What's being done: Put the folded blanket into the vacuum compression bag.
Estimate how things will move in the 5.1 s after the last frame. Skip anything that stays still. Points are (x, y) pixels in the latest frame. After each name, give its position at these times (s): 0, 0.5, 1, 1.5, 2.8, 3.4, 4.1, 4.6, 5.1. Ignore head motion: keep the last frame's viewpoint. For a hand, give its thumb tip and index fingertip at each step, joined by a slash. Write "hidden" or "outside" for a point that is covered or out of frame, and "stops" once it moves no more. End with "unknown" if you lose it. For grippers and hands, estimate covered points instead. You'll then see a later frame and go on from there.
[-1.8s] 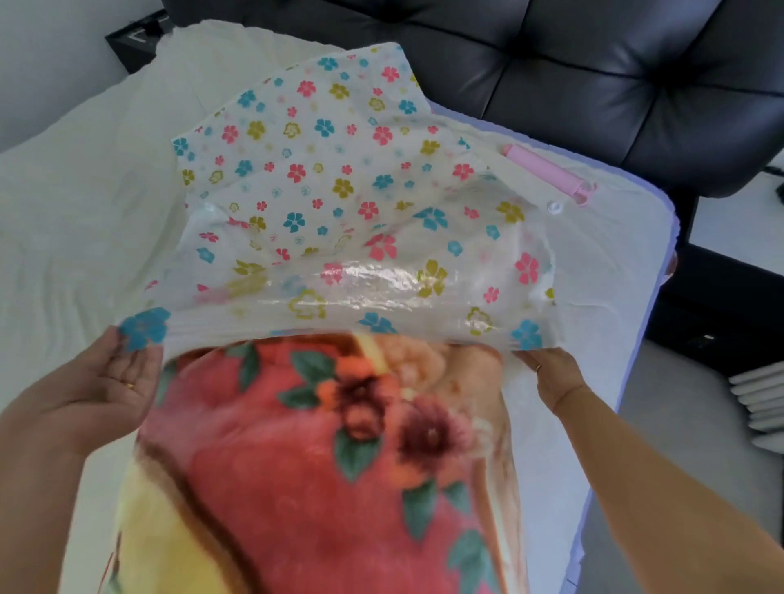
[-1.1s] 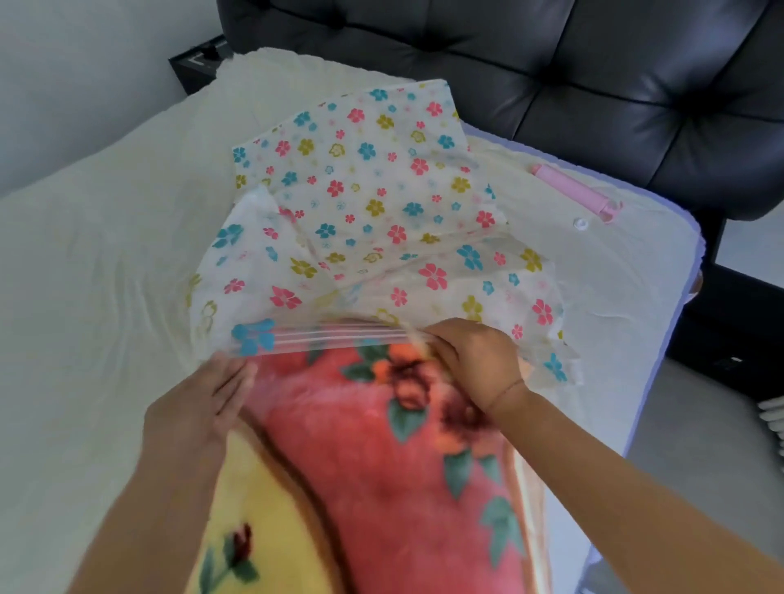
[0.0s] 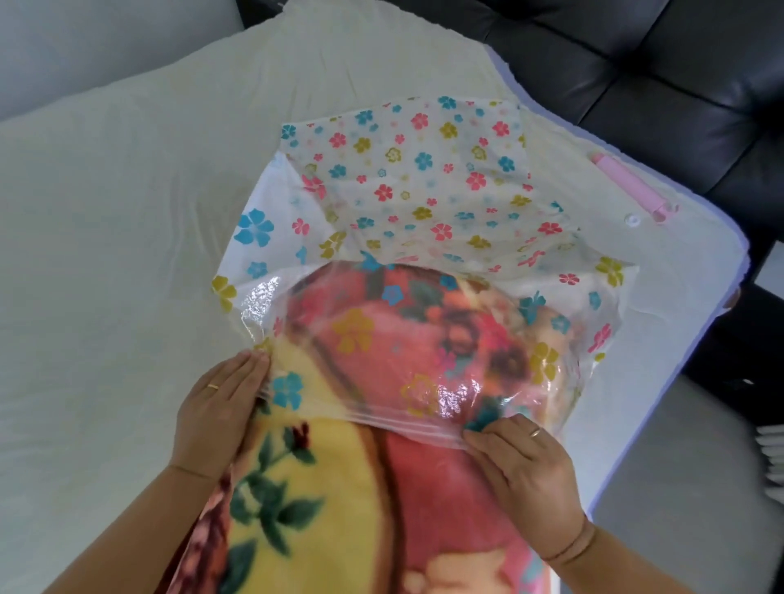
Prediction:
floral plastic vacuum bag: (423, 263) (418, 263) (408, 271) (391, 282) (535, 129) (545, 157) (515, 179) (544, 155) (533, 154)
folded red and yellow floral blanket: (374, 459) (374, 459) (369, 448) (337, 469) (507, 397) (525, 373) (496, 369) stops
left hand: (246, 382)/(257, 355) (279, 374)/(284, 356) (238, 380)/(246, 403) (273, 415)/(278, 419) (612, 459)/(570, 409) (578, 204)/(574, 191) (600, 244)/(577, 241) (508, 156)/(509, 146) (579, 216)/(540, 222)
right hand: (476, 431)/(475, 433) (335, 373)/(382, 307) (351, 402)/(398, 333) (343, 399)/(408, 330) (707, 348)/(704, 326) (697, 304)/(674, 289) (665, 286)/(646, 263) (627, 338)/(619, 306) (655, 298)/(612, 290)

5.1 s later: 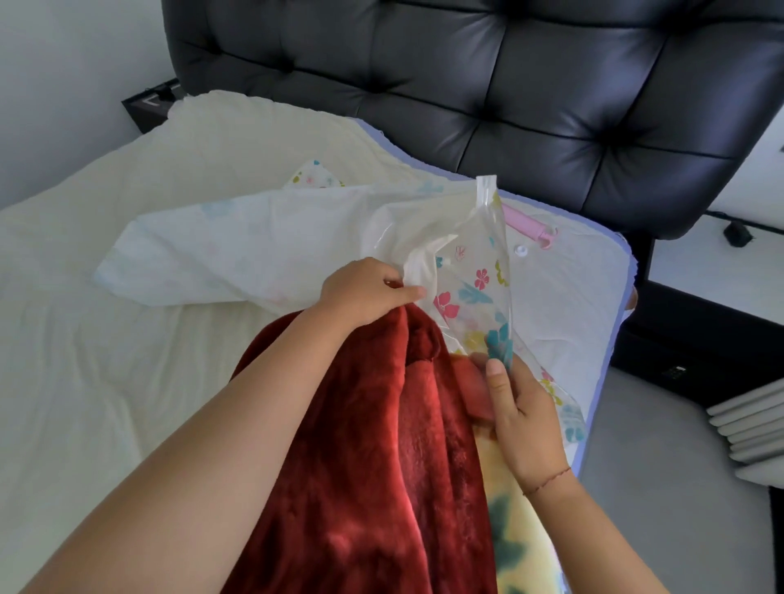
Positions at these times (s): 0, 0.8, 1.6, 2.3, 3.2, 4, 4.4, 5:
floral plastic vacuum bag: (355, 239) (339, 229) (301, 263) (310, 277) (335, 304) (324, 344) (276, 346) (219, 344)
folded red and yellow floral blanket: (380, 465) (380, 465) (380, 465) (380, 465) (380, 465) (380, 465) outside outside
left hand: (423, 283)/(387, 298) (276, 234)/(281, 220) (248, 390)/(254, 380) (218, 419)/(226, 417) (224, 465)/(294, 473) outside (360, 578)/(337, 477) (262, 564)/(219, 469)
right hand: (496, 361)/(472, 351) (457, 335)/(445, 320) (521, 416)/(505, 375) (527, 438)/(513, 423) outside/(481, 561) outside/(427, 592) outside/(315, 562) (350, 498)/(388, 428)

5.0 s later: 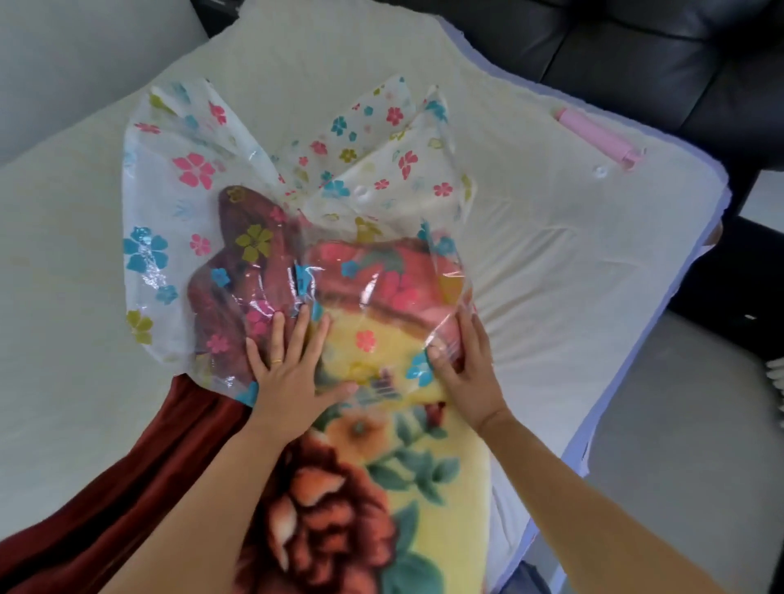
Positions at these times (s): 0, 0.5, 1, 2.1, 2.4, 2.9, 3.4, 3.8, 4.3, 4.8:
floral plastic vacuum bag: (312, 227) (234, 194) (219, 177) (144, 132) (144, 132) (108, 141) (153, 167) (159, 173) (181, 215) (169, 206)
folded red and yellow floral blanket: (325, 429) (212, 408) (210, 387) (94, 397) (63, 398) (2, 423) outside outside stops
left hand: (357, 384)/(324, 315) (217, 327)/(216, 284) (226, 342)/(190, 305) (59, 303)/outside (7, 276)/outside outside outside (21, 310)/outside (17, 352)/(3, 354) outside
right hand: (429, 346)/(460, 303) (207, 355)/(219, 312) (338, 252)/(362, 255) (199, 236)/(221, 237) (123, 286)/(119, 283) (21, 329)/(33, 319) (93, 293)/(117, 271) (116, 279)/(110, 277) (165, 368)/(158, 368) (160, 366)/(154, 366)

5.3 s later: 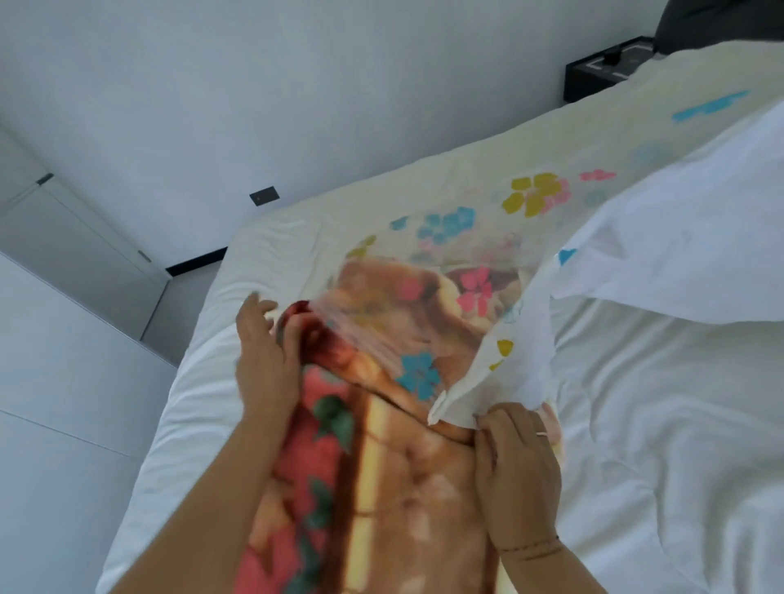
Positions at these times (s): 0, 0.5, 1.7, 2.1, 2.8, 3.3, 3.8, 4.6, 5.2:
floral plastic vacuum bag: (551, 251) (663, 291) (713, 325) (707, 312) (722, 306) (733, 345) (726, 348) outside outside
folded red and yellow floral blanket: (380, 453) (414, 476) (492, 500) (484, 473) (537, 495) (529, 528) (496, 520) outside outside
left hand: (309, 314)/(284, 301) (544, 419)/(485, 363) (508, 418)/(484, 381) (464, 331)/(432, 301) (622, 408)/(558, 366) (422, 360)/(382, 341) (416, 433)/(415, 433) outside outside
right hand: (492, 416)/(485, 424) (578, 471)/(635, 456) (630, 545)/(622, 498) (633, 501)/(661, 445) (649, 420)/(657, 386) (642, 508)/(629, 479) (643, 497)/(637, 477) (679, 431)/(708, 413) outside

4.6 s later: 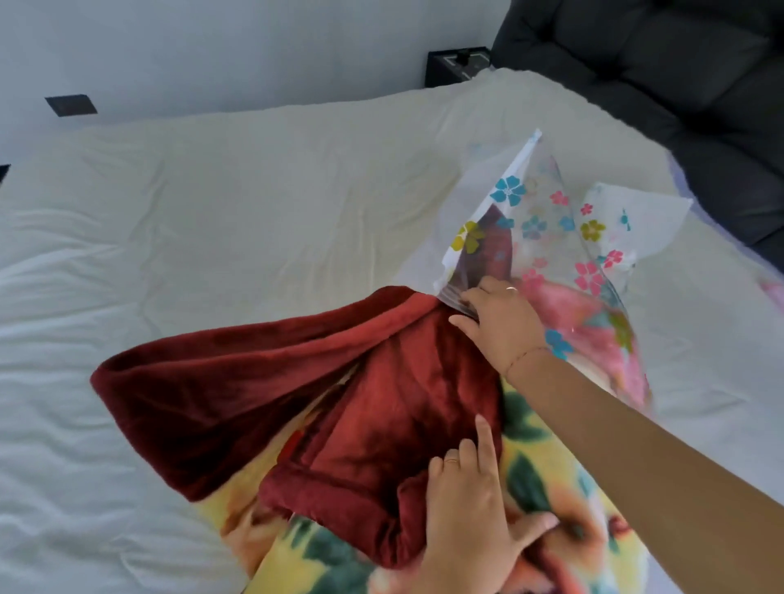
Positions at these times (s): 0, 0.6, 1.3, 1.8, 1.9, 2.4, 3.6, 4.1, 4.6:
floral plastic vacuum bag: (545, 251) (575, 272) (671, 274) (697, 282) (700, 283) (700, 318) (714, 306) (528, 303) (483, 308)
folded red and yellow floral blanket: (404, 435) (432, 477) (529, 541) (555, 555) (563, 548) (535, 546) (576, 523) (576, 523) (471, 554)
left hand: (564, 521)/(476, 436) (540, 516)/(496, 441) outside/(585, 472) outside/(645, 506) (641, 541)/(635, 495) (640, 532)/(617, 470) (447, 389)/(451, 376) (406, 479)/(388, 410) (390, 469)/(402, 433)
right hand: (457, 316)/(473, 305) (500, 378)/(500, 388) (635, 381)/(644, 386) (656, 391)/(645, 383) (640, 387)/(638, 386) (638, 473)/(631, 481) (711, 516)/(690, 497) (560, 492)/(541, 479) (649, 505)/(683, 438)

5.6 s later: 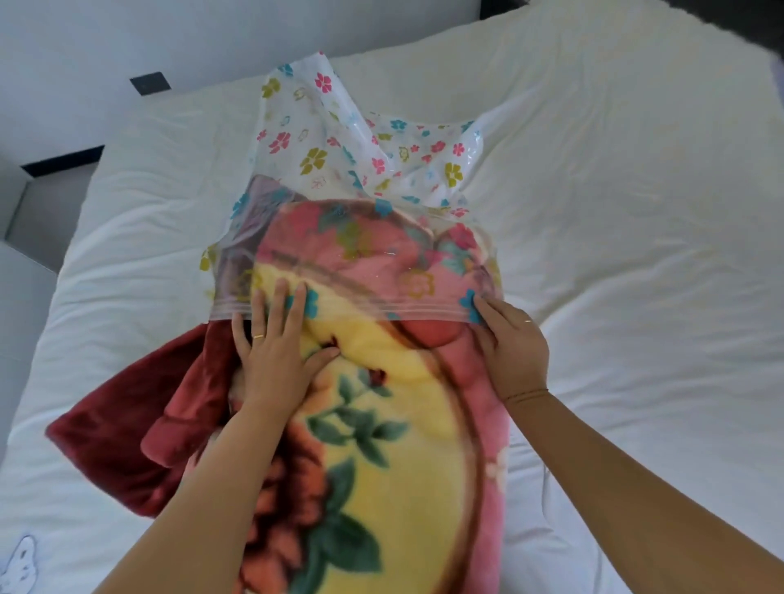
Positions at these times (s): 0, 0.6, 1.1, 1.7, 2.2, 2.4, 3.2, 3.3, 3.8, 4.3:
floral plastic vacuum bag: (349, 202) (374, 253) (357, 230) (265, 172) (249, 193) (258, 221) (220, 228) (230, 229) (262, 247) (326, 244)
folded red and yellow floral blanket: (343, 410) (342, 431) (306, 416) (170, 373) (154, 386) (154, 386) (154, 386) (154, 386) (177, 433) (236, 414)
left hand: (337, 346)/(297, 286) (340, 420)/(368, 394) (242, 373)/(272, 346) (198, 343)/(142, 309) (205, 332)/(147, 289) (201, 337)/(144, 292) (82, 427)/(94, 392) (114, 410)/(124, 377) (100, 395)/(84, 370) (258, 449)/(262, 415)
right hand: (478, 315)/(478, 298) (457, 440)/(450, 443) (417, 404)/(456, 347) (267, 315)/(278, 269) (296, 306)/(289, 297) (294, 364)/(286, 358) (249, 414)/(234, 377) (189, 426)/(174, 372) (219, 411)/(215, 381) (284, 353)/(265, 318)

